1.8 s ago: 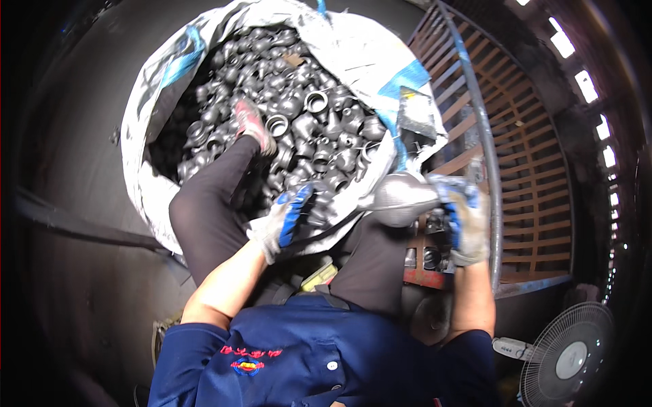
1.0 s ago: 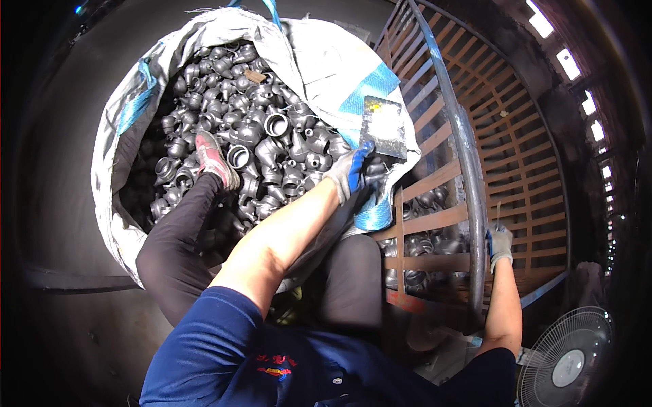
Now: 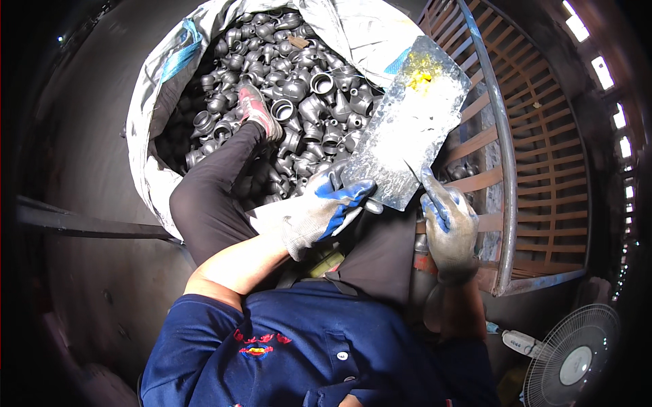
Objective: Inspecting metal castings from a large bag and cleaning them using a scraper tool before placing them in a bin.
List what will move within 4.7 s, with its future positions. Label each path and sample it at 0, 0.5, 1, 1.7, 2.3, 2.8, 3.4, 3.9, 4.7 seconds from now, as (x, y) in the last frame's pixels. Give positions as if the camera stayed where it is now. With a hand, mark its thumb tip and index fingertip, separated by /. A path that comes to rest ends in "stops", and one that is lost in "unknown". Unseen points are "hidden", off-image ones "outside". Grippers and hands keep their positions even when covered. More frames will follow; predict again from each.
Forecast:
thin metal scraper: (415, 174) (409, 179) (390, 206) (399, 212) (401, 202) (383, 162) (387, 170) (388, 165) (378, 184)
metal plate with yellow mark: (407, 124) (406, 124) (411, 87) stops
grey metal casting: (322, 85) (322, 85) (322, 85) (320, 85) (327, 122) (321, 179) (322, 171) (320, 168) (319, 176)
left hand: (368, 185)/(377, 169) (373, 180)/(380, 167) (397, 111)/(394, 119) (334, 99)/(321, 87) (317, 120)/(315, 117) (297, 169)/(302, 159) (291, 163)/(306, 157) (290, 161)/(303, 152) (293, 153)/(301, 149)
right hand: (433, 202)/(429, 178) (429, 198)/(422, 174) (400, 226)/(388, 212) (404, 223)/(387, 219) (404, 217)/(388, 209) (374, 165)/(359, 165) (366, 183)/(367, 169) (365, 187)/(367, 171) (371, 182)/(366, 187)

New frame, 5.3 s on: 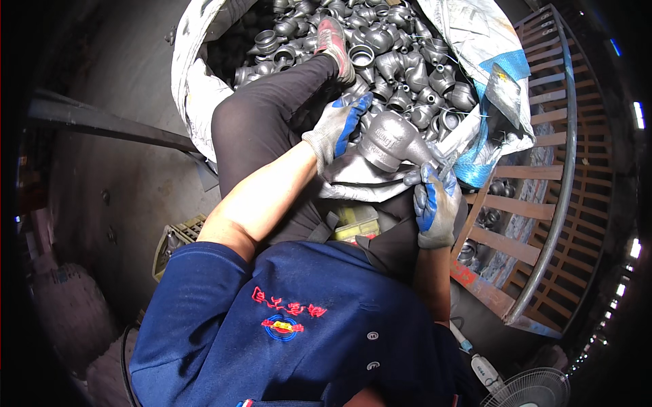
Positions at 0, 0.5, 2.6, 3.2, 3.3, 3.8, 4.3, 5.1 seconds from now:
thin metal scraper: (448, 167) (457, 168) (437, 167) (454, 161) (455, 159) (457, 157) (471, 151) (440, 166)
grey metal casting: (390, 141) (395, 140) (396, 133) (400, 136) (400, 137) (400, 138) (402, 141) (394, 122)
left hand: (370, 96)/(370, 111) (374, 103)/(383, 113) (371, 101)/(381, 99) (377, 104)/(381, 109) (377, 105)/(381, 113) (376, 101)/(382, 116) (374, 102)/(380, 125) (377, 103)/(392, 100)
right hand: (432, 167)/(431, 161) (438, 170)/(436, 163) (422, 171)/(423, 158) (443, 161)/(432, 161) (445, 158)/(436, 156) (443, 158)/(438, 155) (447, 150)/(447, 140) (418, 173)/(424, 162)

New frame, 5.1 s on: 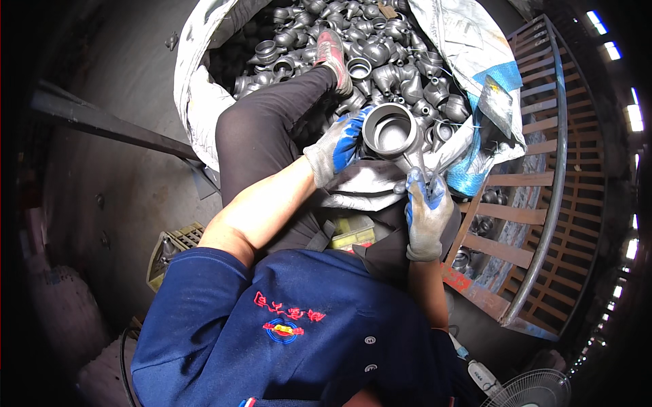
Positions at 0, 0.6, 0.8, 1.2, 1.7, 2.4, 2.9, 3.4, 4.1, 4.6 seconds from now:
thin metal scraper: (435, 175) (456, 178) (555, 236) (584, 273) (579, 267) (569, 246) (555, 252) (475, 147) (468, 162) (471, 159)
grey metal casting: (391, 133) (417, 149) (494, 186) (558, 258) hidden hidden hidden hidden hidden hidden
grey metal casting: (359, 69) (359, 69) (359, 69) (359, 69) (359, 69) (371, 73) (430, 135) (423, 163) (415, 147) (413, 148)
left hand: (375, 115)/(389, 112) (385, 132)/(402, 137) (382, 135)/(390, 147) (380, 112)/(384, 121) (391, 123)/(383, 108) (367, 80)/(364, 77) (410, 121)/(415, 127) (389, 121)/(400, 111) (384, 133)/(391, 127) (384, 128)/(390, 126)
right hand: (413, 182)/(419, 171) (431, 176)/(448, 163) (535, 216)/(541, 199) (570, 271)/(565, 270) (565, 274)/(565, 264) (559, 256)/(565, 247) (530, 253)/(536, 232) (444, 160)/(451, 148) (450, 157)/(447, 162) (451, 162)/(446, 157)

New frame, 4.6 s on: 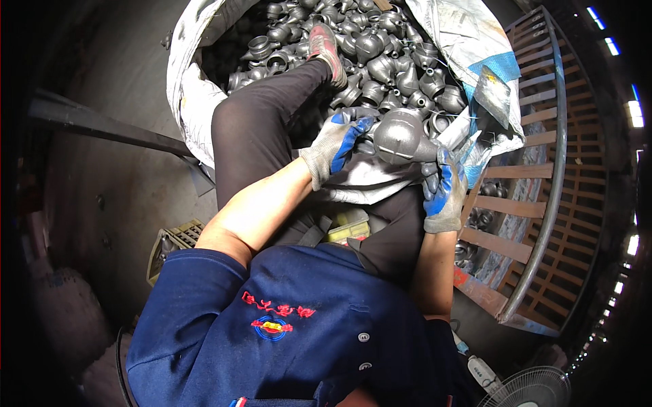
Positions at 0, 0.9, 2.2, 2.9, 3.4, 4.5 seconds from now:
thin metal scraper: (466, 150) (456, 153) (439, 159) (556, 187) (572, 259) (562, 210)
grey metal casting: (400, 137) (388, 143) (386, 124) (476, 170) (552, 253) hidden
left hand: (374, 119)/(381, 117) (361, 103)/(370, 121) (363, 104)/(382, 104) (366, 103)/(381, 108) (364, 98)/(366, 101) (354, 48)/(351, 41)
right hand: (445, 152)/(440, 148) (436, 152)/(430, 154) (427, 157)/(421, 158) (520, 189)/(519, 174) (557, 257)/(554, 258) (555, 225)/(560, 214)

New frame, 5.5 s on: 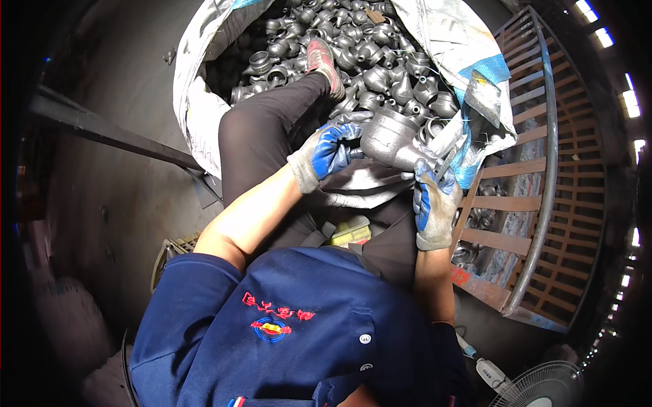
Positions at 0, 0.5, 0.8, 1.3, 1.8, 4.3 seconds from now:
thin metal scraper: (449, 160) (441, 167) (453, 155) (446, 161) (424, 172) (426, 175)
grey metal casting: (391, 139) (387, 142) (393, 152) (386, 159) (378, 137) hidden
left hand: (358, 125)/(371, 116) (360, 134)/(377, 118) (373, 142)/(376, 122) (383, 166)/(392, 157) (379, 153)/(387, 141) (147, 267)/(149, 262)
right hand: (421, 162)/(430, 150) (411, 175)/(422, 153) (427, 171)/(434, 153) (424, 165)/(427, 146) (408, 178)/(409, 168) (427, 175)/(417, 168)

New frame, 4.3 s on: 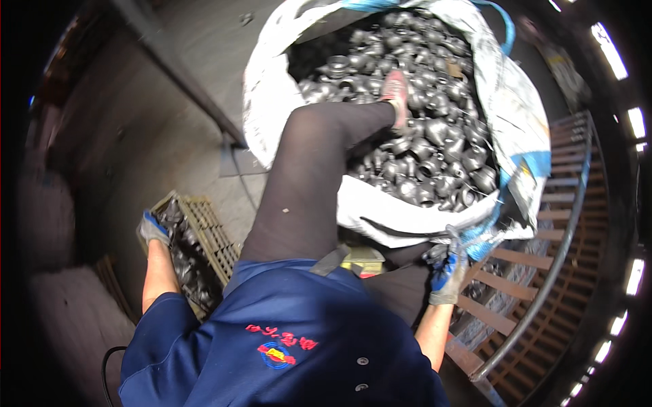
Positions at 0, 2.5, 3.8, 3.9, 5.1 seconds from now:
thin metal scraper: (454, 239) (466, 215) (481, 221) (483, 222) (463, 236)
grey metal casting: hidden (441, 184) (433, 173) (435, 173) (444, 191)
left hand: (147, 208)/(151, 203) (456, 166)/(466, 160) (429, 152)/(438, 151) (428, 148)/(438, 151) (445, 159)/(453, 155)
right hand: (456, 240)/(449, 230) (449, 222)/(448, 214) (448, 216)/(459, 206) (451, 217)/(461, 208) (459, 231)/(451, 229)

